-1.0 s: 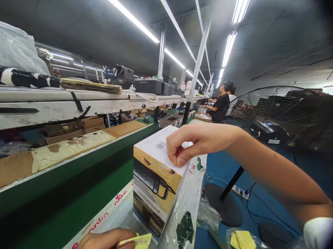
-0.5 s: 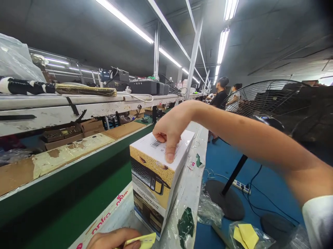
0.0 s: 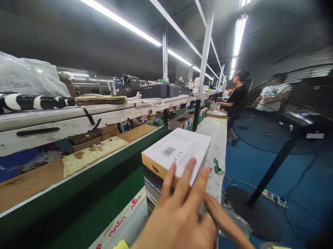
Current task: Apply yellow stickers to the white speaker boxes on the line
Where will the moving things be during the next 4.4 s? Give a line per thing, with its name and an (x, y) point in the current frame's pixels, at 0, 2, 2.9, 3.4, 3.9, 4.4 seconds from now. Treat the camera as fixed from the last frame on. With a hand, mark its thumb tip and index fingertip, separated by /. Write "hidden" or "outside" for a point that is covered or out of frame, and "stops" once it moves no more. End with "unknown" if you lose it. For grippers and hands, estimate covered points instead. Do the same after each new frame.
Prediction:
white speaker box: (174, 169) outside (177, 187) stops

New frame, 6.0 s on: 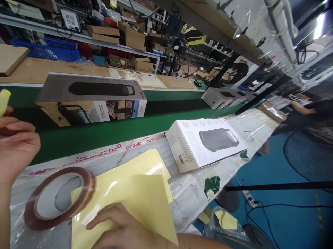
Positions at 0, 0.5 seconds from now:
large plain yellow sheet: (127, 207) (134, 198)
right hand: outside (188, 143)/(189, 143)

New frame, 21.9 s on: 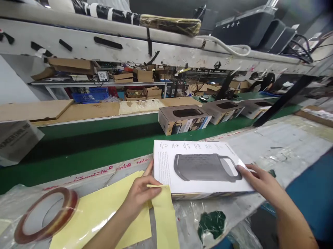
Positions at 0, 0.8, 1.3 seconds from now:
white speaker box: (200, 168) (256, 131) (219, 145)
yellow sticker sheet with small labels: (164, 216) (285, 186) (145, 244)
left hand: (164, 190)/(162, 190) (254, 165)/(282, 185) (156, 215)/(156, 218)
right hand: (237, 163)/(238, 166) (208, 201)/(201, 212) unknown

